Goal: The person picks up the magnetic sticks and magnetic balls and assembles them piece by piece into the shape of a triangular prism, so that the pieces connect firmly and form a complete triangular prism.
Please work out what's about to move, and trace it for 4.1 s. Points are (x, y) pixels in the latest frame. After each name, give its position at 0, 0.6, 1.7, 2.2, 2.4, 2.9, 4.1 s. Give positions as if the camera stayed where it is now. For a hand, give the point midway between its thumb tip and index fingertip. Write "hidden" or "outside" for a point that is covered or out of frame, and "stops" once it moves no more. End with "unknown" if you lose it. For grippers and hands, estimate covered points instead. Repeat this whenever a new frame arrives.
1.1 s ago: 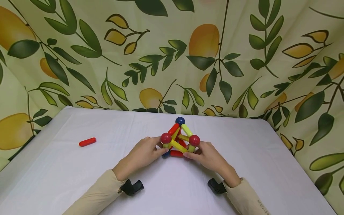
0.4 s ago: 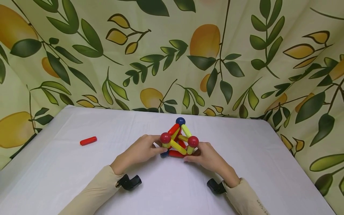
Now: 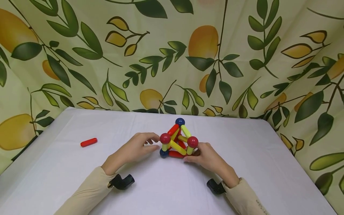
red magnetic stick: (89, 142) (89, 142) (89, 142) (89, 142) (89, 142) (94, 144) (117, 140)
left hand: (161, 145) (147, 141) (114, 140) (101, 142) (98, 144) (98, 146) (120, 141)

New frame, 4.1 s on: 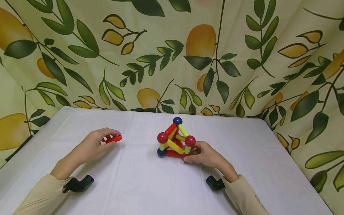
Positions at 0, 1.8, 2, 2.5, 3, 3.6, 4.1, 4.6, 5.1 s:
red magnetic stick: (113, 139) (157, 132) (161, 133) (173, 136) (176, 139) (176, 140) (177, 139) (176, 139) (174, 142)
left hand: (117, 141) (161, 135) (165, 136) (177, 140) (181, 143) (180, 144) (172, 142) (168, 141) (165, 146)

